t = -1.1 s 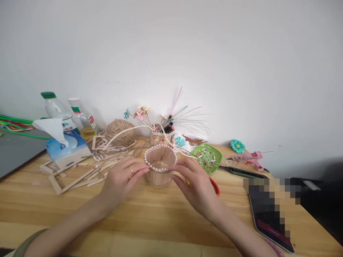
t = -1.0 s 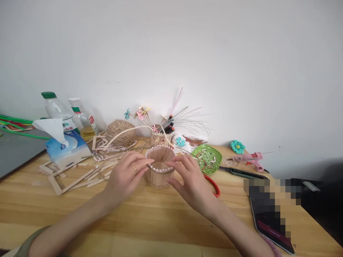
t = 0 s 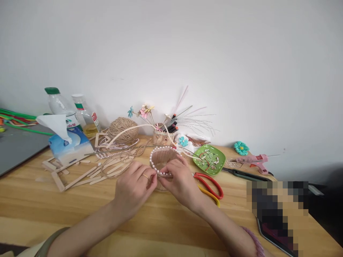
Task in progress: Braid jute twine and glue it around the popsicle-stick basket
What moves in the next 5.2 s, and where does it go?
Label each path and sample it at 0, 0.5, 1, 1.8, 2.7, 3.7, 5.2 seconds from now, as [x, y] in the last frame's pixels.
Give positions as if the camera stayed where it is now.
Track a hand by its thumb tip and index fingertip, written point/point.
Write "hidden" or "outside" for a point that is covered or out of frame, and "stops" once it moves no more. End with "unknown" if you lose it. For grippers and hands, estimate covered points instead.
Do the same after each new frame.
popsicle-stick basket with pearl rim: [164, 166] [162, 168] [173, 169] [171, 179] [165, 162] [161, 159] [164, 162]
braided jute twine: [158, 178] [156, 178] [145, 201] hidden [169, 208] [166, 209] [165, 209]
left hand: [152, 173]/[156, 176] [149, 173]/[152, 177] [121, 154]/[121, 154] [167, 194]/[167, 163] [162, 177]/[156, 144] [150, 169]/[169, 165] [159, 168]/[145, 149]
right hand: [160, 176]/[161, 177] [158, 176]/[160, 177] [173, 177]/[177, 178] unknown

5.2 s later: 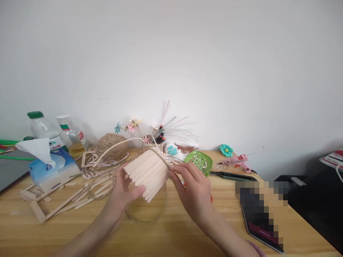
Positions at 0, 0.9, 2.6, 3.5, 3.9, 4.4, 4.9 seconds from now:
popsicle-stick basket with pearl rim: [148, 173] [148, 172] [117, 149] [142, 184] stops
braided jute twine: [150, 220] [149, 220] [168, 191] [149, 187] [144, 208] [161, 211] [160, 216]
left hand: [144, 180]/[132, 163] [136, 172]/[139, 163] [119, 149]/[107, 125] [140, 182]/[141, 181] [139, 192]/[132, 215] [151, 209]/[157, 200] [153, 214]/[159, 217]
right hand: [174, 171]/[170, 172] [175, 178]/[173, 185] [130, 201]/[130, 203] [157, 190]/[156, 187] [152, 206]/[156, 224] [165, 211]/[169, 230] [161, 218]/[158, 225]

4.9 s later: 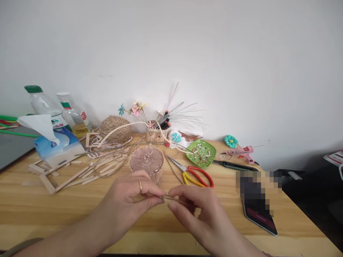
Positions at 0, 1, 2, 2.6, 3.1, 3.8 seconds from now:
braided jute twine: [167, 198] [163, 201] [177, 205] [183, 239] [179, 232] [177, 233]
scissors with red and yellow handles: [193, 176] [193, 176] [193, 176] [192, 178] [210, 210] [202, 208]
left hand: [161, 195]/[167, 199] [154, 195]/[164, 203] [180, 208]/[180, 202] [174, 198]/[174, 196] [176, 201]/[173, 201] [178, 205]/[177, 204]
right hand: [169, 199]/[166, 206] [168, 203]/[166, 213] unknown

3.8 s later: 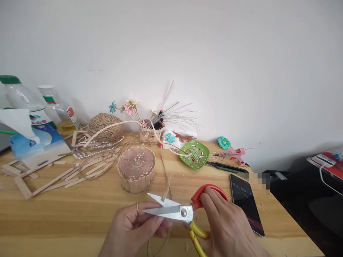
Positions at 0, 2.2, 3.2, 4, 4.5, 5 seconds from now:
braided jute twine: [163, 243] [168, 234] [166, 236] [153, 205] [157, 195] [155, 192]
scissors with red and yellow handles: [192, 213] [205, 206] [200, 216] [194, 183] stops
left hand: [166, 212]/[165, 210] [164, 203]/[165, 204] [163, 205]/[161, 206] [156, 207]/[148, 211] [116, 184]/[126, 161] [125, 193]/[131, 146]
right hand: [199, 219]/[196, 209] [203, 207]/[213, 213] [206, 213]/[212, 219] [156, 209]/[154, 203] [152, 199]/[156, 209] [151, 195]/[151, 203]

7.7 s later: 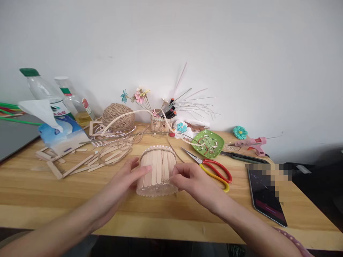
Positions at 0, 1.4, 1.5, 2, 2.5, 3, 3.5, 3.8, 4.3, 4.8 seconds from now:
popsicle-stick basket with pearl rim: [157, 171] [145, 159] [144, 161] [149, 171] [149, 168] [147, 164] [148, 161] [139, 154] [143, 159] [141, 158]
braided jute twine: [173, 180] [158, 180] [151, 185] [150, 191] [153, 189] [153, 188] [158, 173] [192, 192] [203, 199] [207, 212]
right hand: [174, 180]/[178, 187] [167, 178]/[174, 191] [161, 186]/[167, 185] [159, 189]/[165, 195] [165, 189]/[169, 194] [164, 188]/[167, 193] [163, 169]/[171, 174] [210, 130]/[212, 146] [187, 147]/[189, 159] [181, 161]/[181, 166]

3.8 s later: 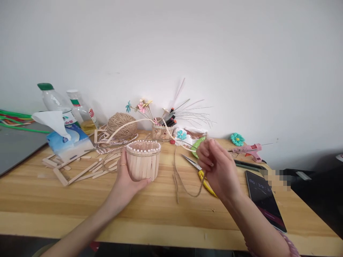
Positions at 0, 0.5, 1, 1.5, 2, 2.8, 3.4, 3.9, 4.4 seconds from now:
popsicle-stick basket with pearl rim: [143, 161] [146, 165] [146, 164] [146, 164] [146, 164] [150, 171] [153, 176] stops
braided jute twine: [193, 195] [203, 205] [208, 216] [171, 191] [204, 231] [199, 225] [192, 218] [192, 218] [192, 221]
left hand: [152, 174]/[127, 146] [140, 179]/[125, 154] [157, 185]/[157, 176] [161, 181]/[161, 178] [129, 166]/[135, 168] unknown
right hand: [206, 138]/[209, 153] [187, 154]/[189, 165] [181, 167]/[181, 172] [170, 194]/[168, 185] [165, 185]/[168, 191] [166, 192]/[170, 195] [166, 184]/[169, 185] [166, 184]/[168, 186] [166, 187]/[168, 189]

